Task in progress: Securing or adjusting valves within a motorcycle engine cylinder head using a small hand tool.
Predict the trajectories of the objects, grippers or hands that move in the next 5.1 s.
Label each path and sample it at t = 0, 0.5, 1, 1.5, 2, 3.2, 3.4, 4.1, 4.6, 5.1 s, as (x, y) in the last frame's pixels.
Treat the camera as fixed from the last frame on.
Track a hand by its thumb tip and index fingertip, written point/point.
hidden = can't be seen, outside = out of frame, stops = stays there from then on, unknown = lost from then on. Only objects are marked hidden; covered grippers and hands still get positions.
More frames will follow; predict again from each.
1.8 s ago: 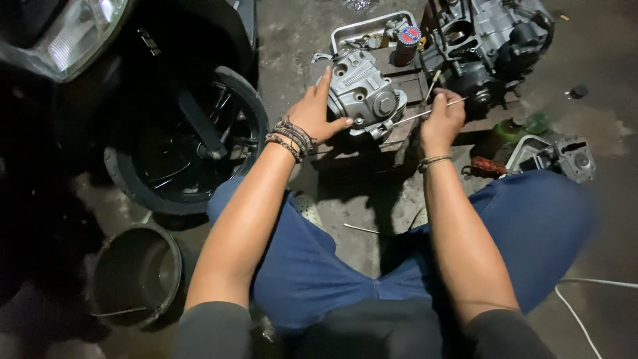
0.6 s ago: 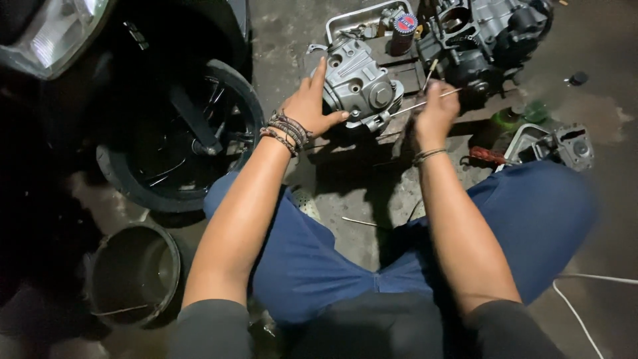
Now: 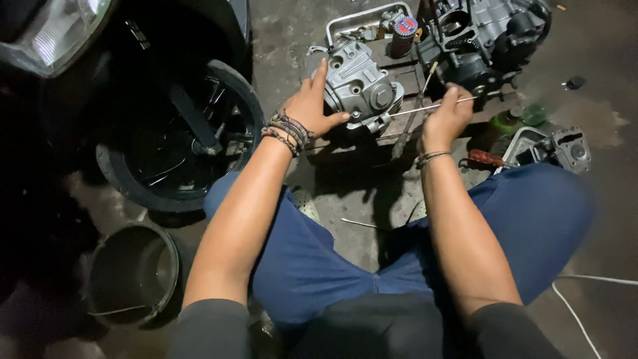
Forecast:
T-handle socket wrench: (435, 106) (435, 110) (437, 111) (432, 114) (432, 104) (419, 101) (407, 100) (407, 97) (420, 98) (418, 100)
right hand: (452, 89)/(445, 86) (453, 97)/(444, 93) (452, 97)/(443, 95) (447, 102)/(438, 99) (435, 92)/(425, 91) (424, 85)/(417, 86) (414, 86)/(409, 89) (414, 83)/(412, 85) (422, 83)/(418, 87) (413, 93)/(413, 98)

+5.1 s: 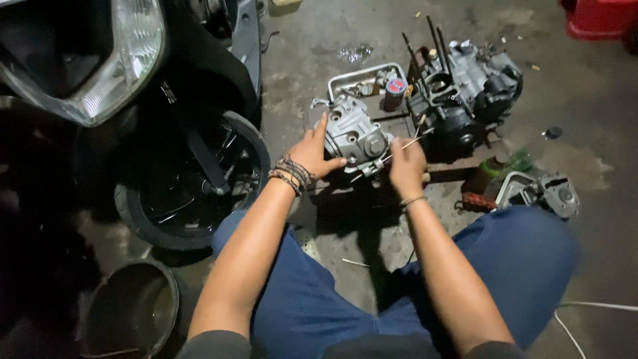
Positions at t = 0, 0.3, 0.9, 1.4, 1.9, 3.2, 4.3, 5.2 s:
T-handle socket wrench: (405, 146) (415, 141) (414, 147) (414, 151) (394, 152) (404, 139) (400, 143) (414, 151)
right hand: (400, 139)/(401, 144) (406, 136)/(405, 142) (407, 138)/(406, 145) (410, 141)/(410, 148) (387, 146)/(384, 154) (410, 120)/(407, 129) (398, 132)/(392, 141) (429, 136)/(419, 143)

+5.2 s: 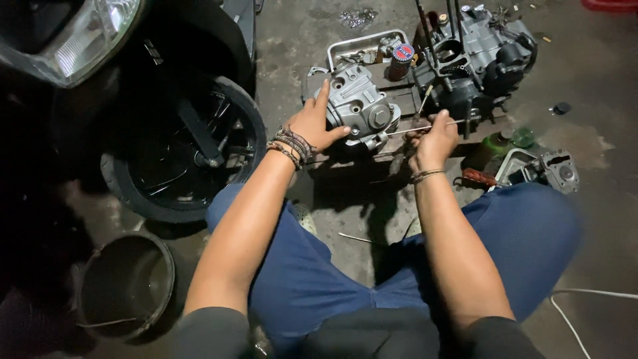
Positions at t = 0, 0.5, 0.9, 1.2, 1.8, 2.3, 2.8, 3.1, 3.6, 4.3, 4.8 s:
T-handle socket wrench: (427, 128) (423, 133) (427, 133) (422, 133) (424, 130) (433, 122) (413, 117) (409, 120) (408, 112) (423, 107) (416, 109)
right hand: (444, 112)/(432, 119) (441, 120)/(429, 125) (446, 119)/(434, 124) (442, 119)/(429, 125) (441, 116)/(429, 122) (446, 108)/(433, 115) (409, 107)/(404, 115) (404, 107)/(400, 115) (414, 94)/(411, 101) (424, 91)/(419, 97) (425, 88)/(419, 96)

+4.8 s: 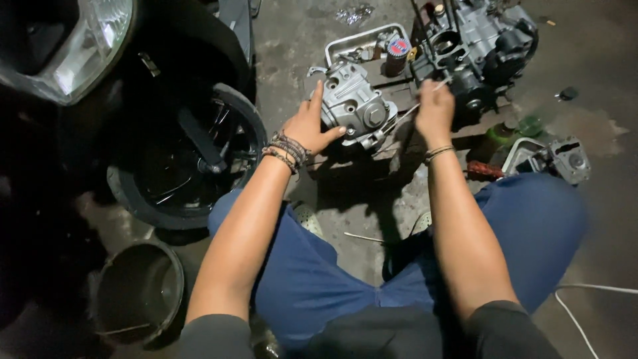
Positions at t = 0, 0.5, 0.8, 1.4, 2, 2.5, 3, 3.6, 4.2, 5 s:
T-handle socket wrench: (418, 105) (419, 105) (415, 107) (433, 103) (414, 166) (410, 160) (411, 152) (411, 126) (404, 133) (419, 140)
right hand: (425, 82)/(420, 91) (423, 85)/(419, 93) (423, 88)/(418, 96) (439, 88)/(439, 87) (395, 146)/(389, 136) (392, 144)/(380, 146) (389, 135)/(380, 139) (391, 123)/(385, 125) (387, 125)/(379, 128) (397, 135)/(391, 129)

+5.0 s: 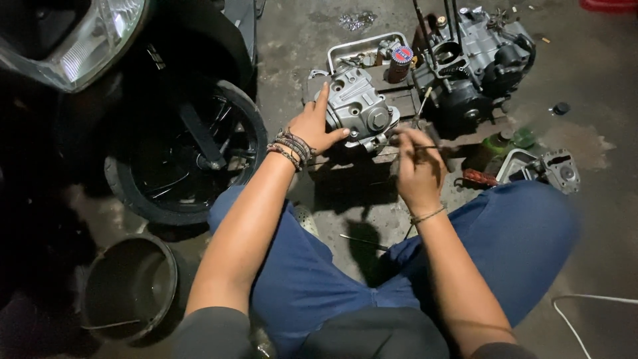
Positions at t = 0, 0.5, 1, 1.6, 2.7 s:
T-handle socket wrench: (421, 147) (423, 150) (421, 153) (415, 155) (368, 94)
right hand: (400, 140)/(393, 134) (400, 140)/(396, 137) (400, 143)/(389, 138) (398, 142)/(389, 138) (358, 101)/(366, 104)

